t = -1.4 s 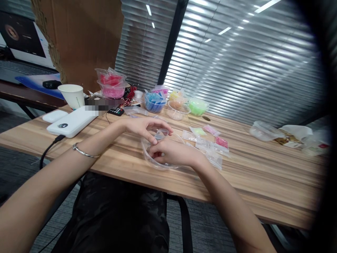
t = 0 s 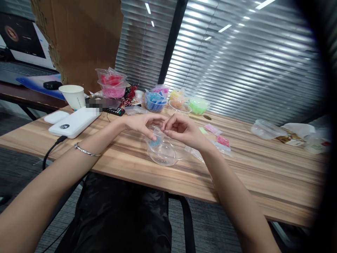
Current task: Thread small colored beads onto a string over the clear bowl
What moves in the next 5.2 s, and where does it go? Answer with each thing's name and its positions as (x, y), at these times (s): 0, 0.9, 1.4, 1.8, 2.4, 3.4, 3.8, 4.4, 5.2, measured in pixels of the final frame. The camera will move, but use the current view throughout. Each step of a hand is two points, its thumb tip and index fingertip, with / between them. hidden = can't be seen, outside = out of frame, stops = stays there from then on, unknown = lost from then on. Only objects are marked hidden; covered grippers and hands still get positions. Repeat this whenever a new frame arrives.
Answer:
clear plastic bowl: (165, 148) (160, 148) (160, 147) (159, 147) (156, 147) (159, 151) stops
left hand: (156, 142)/(173, 123) (156, 142)/(173, 123) (156, 143)/(173, 128) (156, 141)/(173, 125) (157, 139)/(171, 128) (162, 138)/(173, 132) stops
right hand: (166, 134)/(168, 132) (164, 132)/(159, 130) (163, 133)/(158, 132) (164, 130)/(156, 129) (170, 132)/(164, 139) (157, 164)/(142, 158) (158, 161)/(150, 165) (160, 164)/(155, 169) (163, 165)/(157, 170)

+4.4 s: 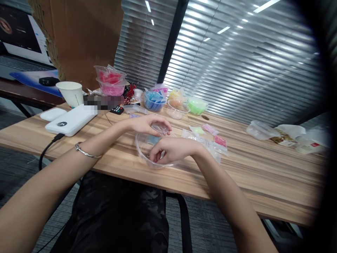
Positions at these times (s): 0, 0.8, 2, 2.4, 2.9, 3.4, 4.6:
left hand: (162, 137)/(173, 131) (163, 137)/(173, 132) (161, 137)/(173, 132) (161, 137)/(173, 132) (161, 137)/(173, 131) (163, 135)/(176, 118) (163, 139)/(175, 121)
right hand: (159, 163)/(153, 167) (162, 164)/(156, 169) (159, 166)/(154, 167) (160, 168)/(153, 166) (160, 167)/(156, 164) (169, 120)/(166, 115) (165, 125)/(159, 126)

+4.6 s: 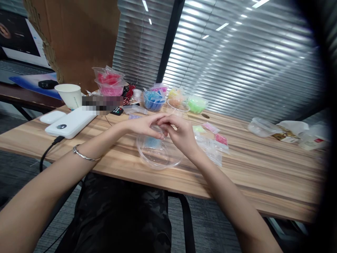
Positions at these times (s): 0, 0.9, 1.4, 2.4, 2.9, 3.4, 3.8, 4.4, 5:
small clear bag of blue beads: (154, 140) (152, 142) (152, 143) (154, 145) (153, 145) (154, 147) (154, 147) (153, 137) (154, 129)
left hand: (163, 139)/(175, 120) (163, 140)/(175, 121) (162, 140)/(174, 121) (163, 138)/(177, 117) (159, 130)/(170, 120) (157, 131)/(168, 119) (156, 133)/(169, 122) (160, 130)/(173, 118) (160, 114)/(170, 125)
right hand: (165, 125)/(158, 126) (162, 127)/(156, 128) (162, 126)/(154, 127) (163, 125)/(156, 121) (161, 126)/(155, 123) (160, 128)/(152, 125) (160, 129)/(151, 127) (165, 127)/(153, 123) (171, 123)/(159, 120)

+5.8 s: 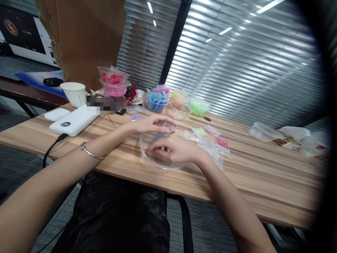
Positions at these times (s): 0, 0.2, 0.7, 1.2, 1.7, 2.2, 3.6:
left hand: (169, 134)/(178, 126) (170, 138)/(180, 129) (170, 138)/(178, 128) (166, 135)/(172, 124) (167, 136)/(173, 124) (169, 131)/(171, 123) (169, 133)/(176, 122)
right hand: (161, 152)/(150, 155) (155, 163)/(145, 160) (154, 164)/(155, 168) (168, 131)/(165, 123) (173, 126)/(166, 124) (188, 138)/(178, 133) (201, 129)/(197, 129)

